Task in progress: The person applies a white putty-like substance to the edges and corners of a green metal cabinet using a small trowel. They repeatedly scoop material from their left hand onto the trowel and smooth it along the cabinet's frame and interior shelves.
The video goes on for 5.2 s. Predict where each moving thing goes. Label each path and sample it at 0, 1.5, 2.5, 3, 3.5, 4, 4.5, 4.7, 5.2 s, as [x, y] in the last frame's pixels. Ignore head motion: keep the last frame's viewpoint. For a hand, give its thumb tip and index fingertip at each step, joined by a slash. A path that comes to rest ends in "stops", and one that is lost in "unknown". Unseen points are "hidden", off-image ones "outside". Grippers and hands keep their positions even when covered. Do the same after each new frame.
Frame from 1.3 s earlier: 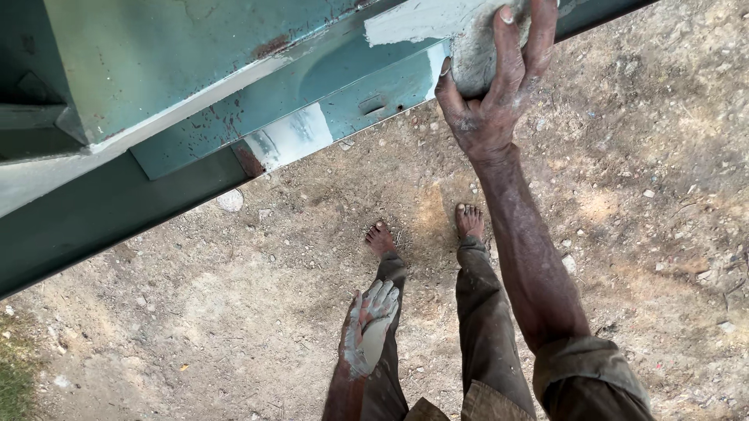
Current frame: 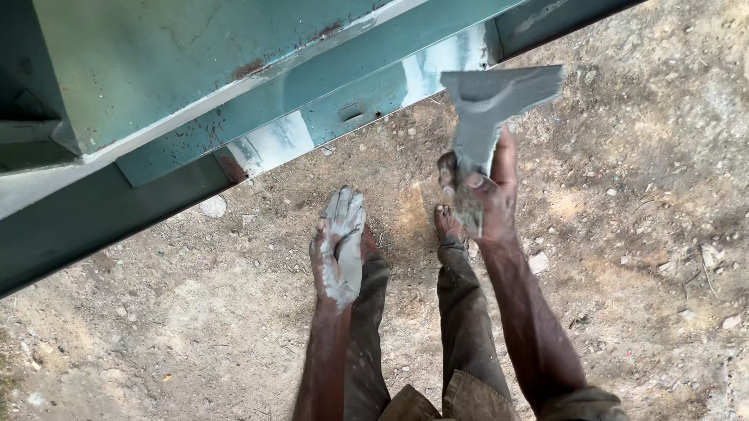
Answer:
T-shaped metal putty trowel: [482, 123] outside outside outside outside [526, 240] [539, 213] [541, 254] [395, 130]
lump of white-grey putty: [349, 257] [378, 293] [376, 297] [378, 291] [378, 293] [420, 258] [397, 246] [428, 263] [393, 293]
left hand: [318, 227]/[341, 196] [359, 253]/[386, 239] [355, 260]/[386, 245] [359, 255]/[390, 241] [366, 256]/[392, 243] [367, 200]/[426, 170] [343, 212]/[391, 175] [367, 215]/[426, 204] [356, 253]/[402, 235]
right hand: [466, 172]/[485, 129] [625, 59]/outside [630, 18]/outside [588, 68]/outside [546, 43]/outside [525, 300]/[502, 232] [538, 261]/[528, 211] [566, 288]/[524, 239] [452, 173]/[421, 132]

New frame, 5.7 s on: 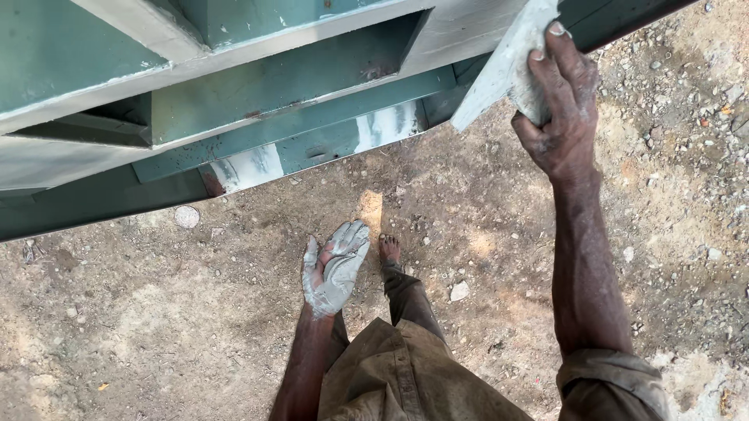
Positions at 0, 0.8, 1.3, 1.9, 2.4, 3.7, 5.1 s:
T-shaped metal putty trowel: [520, 70] [511, 199] [610, 63] [567, 63] [503, 207] [594, 122] [493, 258]
lump of white-grey putty: [339, 275] [383, 213] [342, 272] [339, 273] [362, 219] [341, 288] [393, 252]
left hand: [309, 237]/[350, 222] [349, 171]/[399, 157] [319, 233]/[354, 226] [316, 235]/[350, 228] [352, 174]/[382, 161] [318, 252]/[351, 244] [372, 197]/[426, 198]
right hand: [527, 98]/[533, 53] [518, 221]/[504, 201] [621, 65]/[646, 30] [565, 75]/[589, 44] [521, 243]/[495, 195] [639, 99]/[606, 83] [493, 303]/[469, 259]

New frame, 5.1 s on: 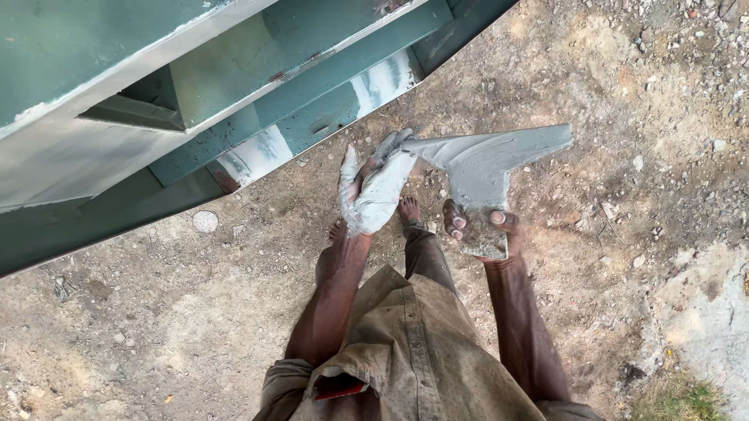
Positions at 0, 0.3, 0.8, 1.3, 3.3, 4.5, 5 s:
T-shaped metal putty trowel: [480, 175] [398, 202] [520, 36] hidden hidden [448, 119] [490, 43]
lump of white-grey putty: [382, 193] [383, 160] [344, 231] [344, 255] [332, 269] [325, 225] [325, 276]
left hand: [348, 143]/[401, 130] [336, 139]/[378, 110] [306, 203]/[343, 183] [307, 229]/[339, 211] [297, 246]/[328, 228] [276, 204]/[319, 175] [286, 256]/[319, 235]
right hand: [488, 217]/[457, 183] [426, 250]/[412, 196] [531, 28]/[522, 21] unknown

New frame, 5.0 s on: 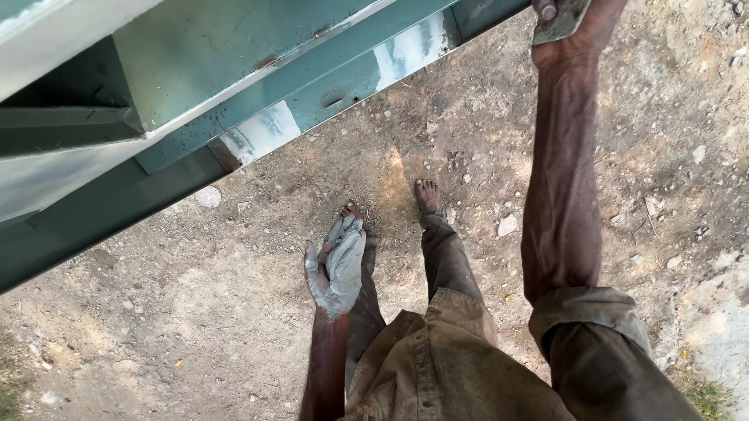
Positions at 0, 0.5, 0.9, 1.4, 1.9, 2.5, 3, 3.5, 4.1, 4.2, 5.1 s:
T-shaped metal putty trowel: [565, 14] [313, 103] [397, 206] [461, 87] [435, 53] [363, 225] [385, 110] [439, 53] [407, 247] [410, 255] [396, 230]
lump of white-grey putty: [344, 265] [312, 261] [335, 219] [327, 216] [316, 269] [349, 193] [310, 244] [307, 263] [341, 242] [352, 251] [355, 217]
left hand: [305, 242]/[340, 221] [269, 245]/[300, 215] [289, 190]/[330, 171] [276, 195]/[320, 164] [275, 246]/[308, 222] [302, 183]/[342, 156] [270, 216]/[310, 192] [270, 239]/[307, 220] [304, 205]/[360, 200] [325, 203]/[375, 212] [312, 189]/[364, 183]
right hand: outside [340, 141]/[342, 89] [392, 247]/[386, 198] [460, 114]/[471, 81] [447, 45]/[454, 18] [372, 270]/[366, 226] [373, 159]/[396, 109] [414, 89]/[447, 43] [453, 263]/[412, 241] [453, 258]/[417, 249] [413, 253]/[398, 216]

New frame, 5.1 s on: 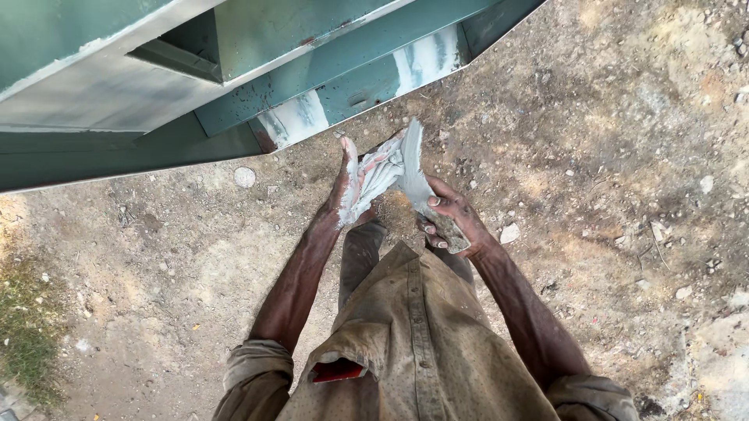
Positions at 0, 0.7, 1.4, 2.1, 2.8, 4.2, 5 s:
T-shaped metal putty trowel: [417, 185] [396, 248] [402, 227] [447, 133] [303, 5] [389, 166] [373, 262]
lump of white-grey putty: [380, 173] [393, 243] [352, 255] [315, 266] [293, 282] [348, 193] [366, 245]
left hand: [346, 138]/[390, 146] [262, 172]/[313, 142] [306, 198]/[359, 169] [263, 247]/[303, 209] [241, 277]/[275, 234] [284, 160]/[340, 130] [219, 244]/[277, 205]
right hand: [432, 202]/[419, 177] [439, 225]/[396, 246] [424, 276]/[413, 236] [438, 171]/[451, 123] [288, 67]/[308, 17] [422, 198]/[396, 163] [413, 234]/[370, 263]

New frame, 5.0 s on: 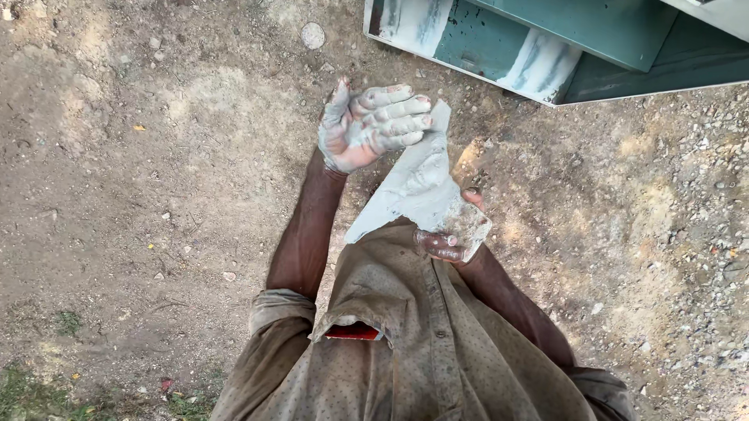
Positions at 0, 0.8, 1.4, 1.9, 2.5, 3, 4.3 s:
T-shaped metal putty trowel: [421, 193] [388, 153] [394, 137] [432, 89] hidden hidden [410, 13]
lump of white-grey putty: [426, 175] [367, 139] [374, 135] [348, 116] [338, 136] [332, 138] [346, 131]
left hand: [338, 75]/[413, 81] [328, 123]/[370, 98] [352, 99]/[375, 94] [326, 83]/[356, 75] [322, 110]/[346, 101] [316, 112]/[339, 105] [326, 105]/[349, 93]
right hand: [472, 192]/[421, 192] [394, 193]/[388, 157] [399, 168]/[401, 133] [439, 114]/[437, 93] unknown

